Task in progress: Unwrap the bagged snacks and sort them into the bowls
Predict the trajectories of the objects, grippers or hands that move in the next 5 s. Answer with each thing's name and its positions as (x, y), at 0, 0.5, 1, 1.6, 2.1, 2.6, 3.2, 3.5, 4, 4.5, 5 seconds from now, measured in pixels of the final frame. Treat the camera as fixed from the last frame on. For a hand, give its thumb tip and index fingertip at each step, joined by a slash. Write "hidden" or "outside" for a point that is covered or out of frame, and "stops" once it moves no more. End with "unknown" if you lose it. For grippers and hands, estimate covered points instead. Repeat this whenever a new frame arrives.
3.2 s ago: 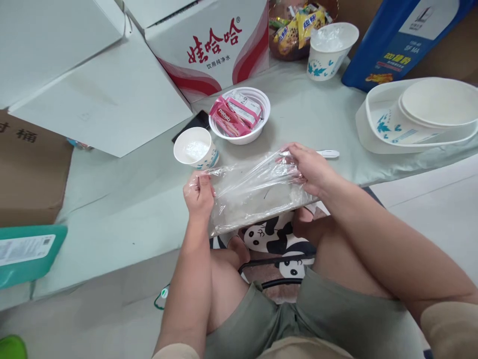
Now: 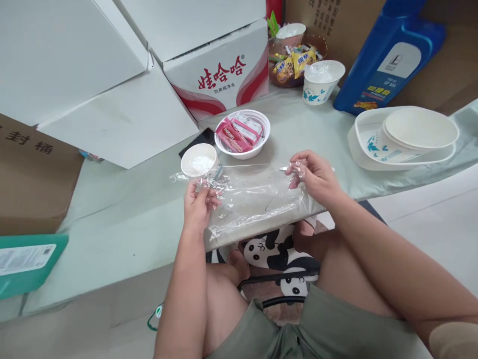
clear plastic wrap: (252, 197) (261, 193) (272, 205) (267, 225) (256, 188) (249, 197) (252, 208) (258, 211) (262, 212) (253, 196) (250, 183)
left hand: (212, 183)/(204, 183) (211, 190)/(207, 193) (209, 190)/(215, 191) (223, 212)/(232, 190) (217, 190)/(233, 175) (246, 194)/(246, 188) (229, 193)/(229, 194) (236, 195)/(232, 190) (232, 192)/(230, 182) (239, 192)/(235, 183) (242, 190)/(233, 189)
right hand: (288, 163)/(290, 163) (301, 157)/(300, 152) (302, 178)/(305, 181) (260, 203)/(255, 190) (261, 186)/(272, 186) (254, 190)/(265, 191) (262, 188)/(264, 189) (270, 191)/(268, 191) (272, 189)/(269, 192) (265, 187)/(267, 181) (259, 185)/(263, 183)

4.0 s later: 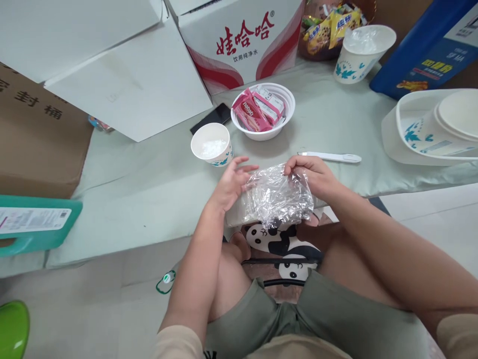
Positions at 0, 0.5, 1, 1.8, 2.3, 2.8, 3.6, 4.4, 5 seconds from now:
clear plastic wrap: (278, 195) (269, 178) (267, 164) (271, 163) (268, 174) (281, 186) (249, 178) (226, 161) (208, 146)
left hand: (248, 171)/(245, 161) (255, 172)/(249, 163) (258, 170)/(248, 170) (261, 172)/(254, 164) (252, 167)/(246, 166) (256, 181)/(251, 175) (251, 180)/(248, 173) (182, 164)/(185, 171) (205, 166)/(204, 182)
right hand: (292, 172)/(287, 175) (284, 169)/(286, 163) (277, 167)/(282, 165) (283, 174)/(280, 159) (291, 163)/(281, 160) (286, 170)/(285, 167) (256, 183)/(258, 171) (197, 154)/(195, 150) (271, 148)/(271, 150)

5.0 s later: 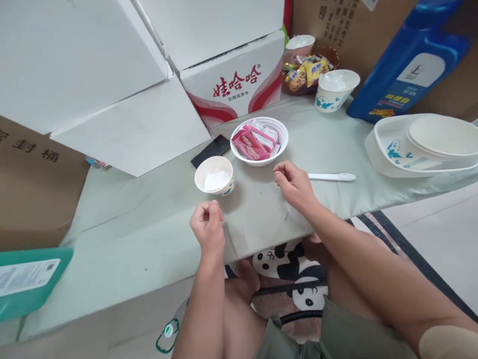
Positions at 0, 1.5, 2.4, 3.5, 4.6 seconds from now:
clear plastic wrap: hidden hidden (90, 160) hidden (143, 203)
blue snack packet: hidden (115, 155) (115, 155) hidden (191, 204)
pink snack in clear wrap: (104, 162) (104, 162) (101, 168) hidden (162, 229)
left hand: (216, 200)/(215, 215) (117, 239)/(128, 222) (130, 238)/(138, 229) (121, 239)/(130, 232) (78, 265)/(100, 259)
right hand: (276, 175)/(275, 177) (120, 231)/(115, 228) (98, 175)/(99, 155) unknown

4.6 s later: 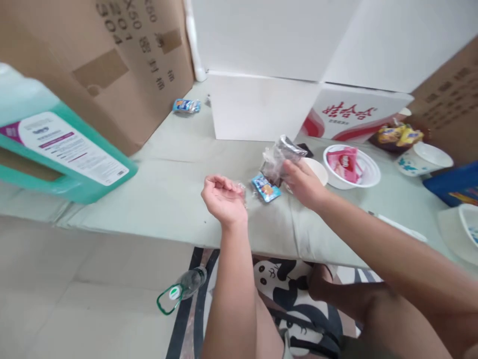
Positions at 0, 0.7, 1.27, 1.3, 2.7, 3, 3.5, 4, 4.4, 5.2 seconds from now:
clear plastic wrap: (281, 158) (368, 221) (375, 216) (374, 216) (353, 194) (366, 211) (357, 210) (363, 212) (380, 213) (404, 213)
dark brown snack bar: (288, 153) (371, 218) (377, 211) (376, 210) (356, 194) (369, 211) (370, 218) (374, 216) (379, 211) (401, 212)
white utility knife: (399, 227) (399, 227) (394, 206) (390, 205) (384, 225) (397, 214) (405, 218) stops
left hand: (211, 178)/(222, 183) (382, 215)/(358, 197) (373, 214)/(351, 190) (372, 211)/(348, 188) (362, 199)/(336, 183) (364, 215)/(356, 198) (353, 194)/(343, 198) (338, 197)/(332, 189) (337, 198)/(334, 186) (357, 192)/(350, 194)
right hand: (282, 163)/(274, 162) (402, 219)/(390, 209) (404, 209)/(398, 213) (400, 209)/(394, 213) (393, 227)/(387, 237) (399, 216)/(391, 208) (370, 229)/(363, 211) (398, 222)/(388, 217) (437, 220)/(426, 217) (453, 222)/(432, 215)

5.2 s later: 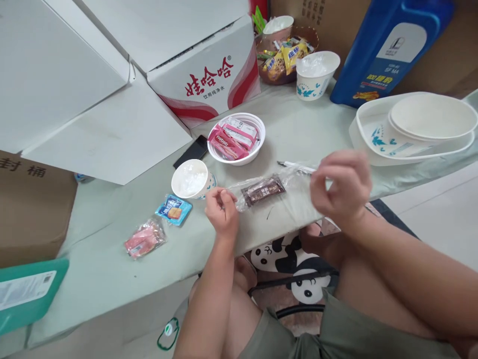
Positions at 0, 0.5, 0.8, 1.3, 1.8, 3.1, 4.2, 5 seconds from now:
clear plastic wrap: (270, 187) (242, 198) (240, 210) (241, 210) (234, 210) (250, 219) (257, 200) (256, 193)
dark brown snack bar: (263, 190) (261, 205) (262, 208) (271, 217) (268, 209) (248, 126) (234, 150) (234, 155)
dark brown snack bar: hidden hidden hidden hidden hidden (254, 117) (238, 141) (243, 119)
left hand: (224, 190)/(226, 191) (203, 187)/(206, 193) (198, 187)/(201, 192) (190, 188)/(192, 193) (181, 193)/(183, 197) (198, 195)/(202, 198) (209, 189)/(213, 195) (214, 185)/(217, 191)
right hand: (308, 177)/(292, 177) (260, 206)/(254, 194) (263, 207)/(256, 194) (269, 227)/(268, 209) (269, 214)/(265, 201) (251, 143)/(253, 126) (237, 157)/(234, 142) (246, 126)/(249, 118)

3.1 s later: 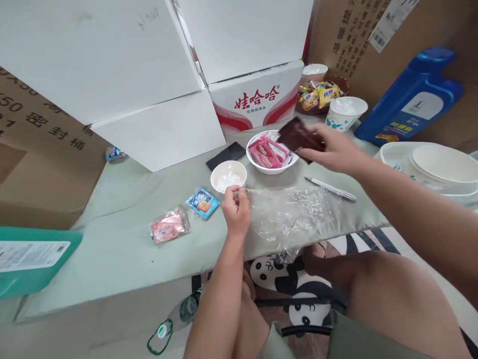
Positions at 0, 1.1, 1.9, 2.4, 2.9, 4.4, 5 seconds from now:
clear plastic wrap: (288, 217) (293, 203) (292, 197) (280, 197) (293, 205) (296, 209) (292, 212)
dark brown snack bar: (299, 140) (273, 158) (272, 162) stops
dark brown snack bar: (305, 134) (278, 151) (283, 134) stops
left hand: (243, 188)/(243, 192) (252, 186)/(251, 192) (256, 183)/(254, 189) (252, 180)/(250, 187) (232, 181)/(229, 188) (266, 208)/(258, 200) (247, 198)/(245, 203)
right hand: (300, 153)/(301, 141) (276, 164)/(274, 151) (285, 140)/(288, 134) (303, 157)/(307, 147) (346, 190)/(345, 185) (326, 181)/(326, 172) (331, 180)/(333, 184)

